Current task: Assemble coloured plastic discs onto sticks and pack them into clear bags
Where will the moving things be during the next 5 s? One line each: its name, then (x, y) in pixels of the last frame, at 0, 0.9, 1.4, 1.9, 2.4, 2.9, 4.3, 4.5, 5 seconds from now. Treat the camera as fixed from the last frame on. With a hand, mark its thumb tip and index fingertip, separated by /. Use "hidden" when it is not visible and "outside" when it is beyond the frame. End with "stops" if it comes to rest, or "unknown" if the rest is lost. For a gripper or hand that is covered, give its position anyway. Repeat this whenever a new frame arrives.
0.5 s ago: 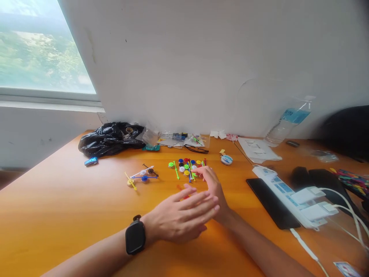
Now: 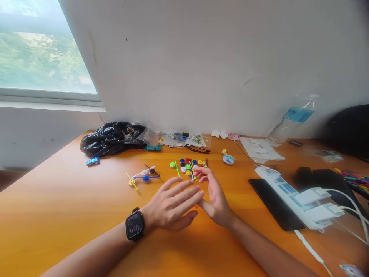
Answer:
red disc-and-arrow spinner: (187, 196) (187, 196) (187, 196) (187, 196) (187, 196) (187, 196) (146, 184) stops
yellow disc-and-arrow spinner: (132, 182) (133, 180) (132, 168) (151, 170) stops
green arrow stick: (178, 169) (178, 169) (178, 169) (178, 169) (178, 169) (178, 169) (178, 169) (177, 174) (178, 196)
left hand: (194, 213)/(206, 196) (128, 180)/(130, 179) (126, 169)/(122, 171) (143, 165)/(145, 170) (142, 163)/(144, 162) (151, 177)/(156, 177) (155, 182)/(159, 179) (160, 188)/(163, 189) (172, 200)/(177, 203)
right hand: (195, 193)/(195, 172) (201, 184)/(194, 174) (199, 183)/(193, 176) (198, 184)/(193, 179) (196, 183)/(192, 185) (186, 197)/(185, 198) (181, 205)/(176, 187) (180, 205)/(174, 191) (180, 211)/(180, 213)

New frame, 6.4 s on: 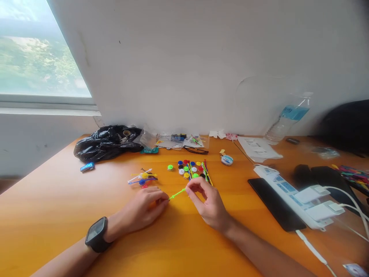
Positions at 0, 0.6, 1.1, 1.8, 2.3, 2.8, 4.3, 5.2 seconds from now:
green arrow stick: (178, 194) (181, 199) (181, 197) (177, 183) (176, 167) (177, 172) (181, 204) (176, 190)
green plastic disc: (170, 167) (170, 167) (170, 167) (170, 167) (170, 167) (170, 167) (177, 193) (178, 195)
left hand: (166, 201)/(167, 206) (173, 205)/(169, 209) (173, 208)/(174, 206) (163, 193)/(166, 184) (172, 213)/(175, 219) (172, 211)/(174, 218) (167, 208)/(176, 189) (166, 194)/(166, 199)
right hand: (188, 189)/(188, 189) (177, 207)/(175, 203) (179, 203)/(177, 209) (195, 185)/(190, 188) (183, 188)/(178, 174) (181, 191)/(176, 178) (190, 193)/(201, 205) (184, 189)/(186, 189)

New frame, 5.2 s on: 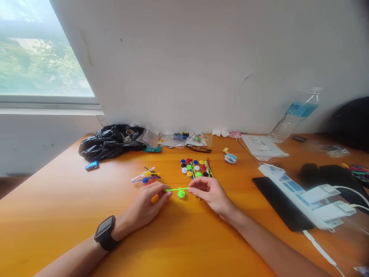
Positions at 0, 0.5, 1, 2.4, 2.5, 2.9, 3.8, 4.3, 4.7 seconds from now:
red disc-and-arrow spinner: (148, 187) (148, 187) (148, 187) (148, 187) (148, 187) (148, 187) (156, 192) hidden hidden
yellow disc-and-arrow spinner: (148, 174) (148, 174) (148, 174) (148, 174) (148, 174) (152, 175) (162, 177) (172, 185) (182, 192)
blue disc-and-arrow spinner: (145, 180) (145, 180) (145, 180) (145, 180) (145, 180) (149, 181) (157, 183) (167, 190) (175, 197)
white disc-and-arrow spinner: (143, 175) (143, 175) (143, 175) (143, 175) (143, 175) hidden hidden hidden (177, 190)
black disc-and-arrow spinner: (153, 173) (153, 173) (153, 173) (153, 173) (153, 173) (157, 175) (167, 180) (183, 192) (189, 194)
green arrow stick: (179, 189) (183, 190) (184, 192) (180, 194) (180, 194) (182, 194) (181, 191) (183, 198) (191, 199)
left hand: (169, 192)/(169, 198) (171, 203)/(181, 187) (174, 209)/(186, 193) (171, 201)/(179, 180) (169, 197)/(176, 179) (159, 182)/(163, 173) (160, 170)/(166, 167) (184, 181)/(187, 186) (189, 202)/(188, 190)
right hand: (187, 188)/(189, 188) (189, 187)/(190, 188) (190, 190)/(191, 193) (190, 190)/(187, 178) (188, 191)/(186, 186) (193, 184)/(193, 196) (182, 197)/(182, 177) (176, 219)/(179, 178) (182, 203)/(181, 183)

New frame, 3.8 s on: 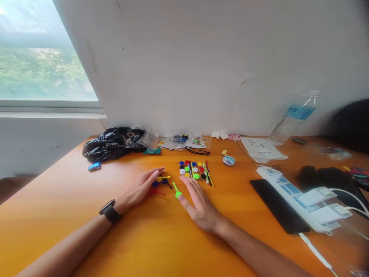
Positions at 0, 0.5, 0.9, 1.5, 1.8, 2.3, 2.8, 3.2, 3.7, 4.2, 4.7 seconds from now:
red disc-and-arrow spinner: (153, 192) hidden hidden hidden hidden (173, 206) stops
yellow disc-and-arrow spinner: (160, 178) (170, 186) (179, 193) (182, 196) stops
blue disc-and-arrow spinner: (155, 184) (164, 191) (172, 197) stops
black disc-and-arrow spinner: (165, 182) (179, 193) (185, 194) (187, 197) (188, 199) (189, 201) stops
green arrow stick: (178, 192) (180, 198) (186, 200) (180, 200) (186, 205) (181, 203) stops
green plastic disc: (179, 195) (181, 201) hidden hidden hidden hidden (181, 205) stops
clear plastic bag: (151, 141) (151, 141) (151, 141) (151, 141) (151, 141) (151, 141) (150, 139) (140, 132) (161, 142) (166, 130) (166, 127)
left hand: (159, 171)/(164, 169) (181, 182)/(185, 188) (185, 202)/(185, 191) (186, 206)/(188, 196) (186, 203)/(187, 201) (155, 150)/(154, 146) (146, 139)/(145, 132) (138, 115)/(138, 109) (163, 121)/(163, 118) (146, 108)/(144, 105) (146, 107)/(146, 110)
right hand: (179, 198)/(180, 178) (173, 220)/(176, 180) (179, 203)/(178, 184) (185, 205)/(177, 186) (181, 206)/(176, 183) (175, 207)/(177, 180) (183, 197)/(181, 175) (191, 154)/(194, 137) (176, 138)/(179, 143) (190, 126)/(192, 121) (188, 124)/(190, 114)

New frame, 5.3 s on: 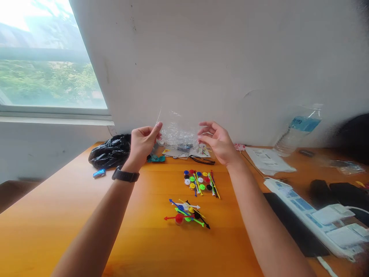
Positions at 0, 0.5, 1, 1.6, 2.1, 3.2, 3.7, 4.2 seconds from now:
clear plastic bag: (179, 134) (182, 132) (186, 157) (176, 135) (188, 150) (194, 150) (184, 151) (185, 148)
left hand: (163, 123)/(160, 139) (164, 128)/(163, 123) (173, 143)/(175, 139) (158, 130)/(161, 124) (189, 170)/(190, 132) (195, 170)/(199, 139) (184, 165)/(188, 137) (175, 159)/(180, 135)
right hand: (197, 135)/(199, 126) (199, 137)/(201, 126) (192, 147)/(190, 147) (199, 147)/(195, 132) (196, 145)/(188, 131) (183, 149)/(189, 123) (192, 157)/(197, 129) (192, 154)/(193, 135)

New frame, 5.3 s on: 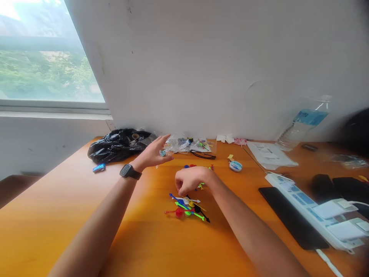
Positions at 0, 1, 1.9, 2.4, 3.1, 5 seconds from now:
yellow disc-and-arrow spinner: (191, 204) (182, 184) (194, 129) (172, 148) (185, 159) (169, 157)
left hand: (173, 157)/(173, 135) (176, 160)/(177, 136) (178, 154)/(177, 129) (181, 150)/(178, 123) (187, 166)/(194, 154) (175, 158)/(175, 150)
right hand: (183, 200)/(185, 196) (181, 172)/(185, 173) (207, 124)/(203, 123) (186, 136)/(185, 139) (198, 138)/(193, 142) unknown

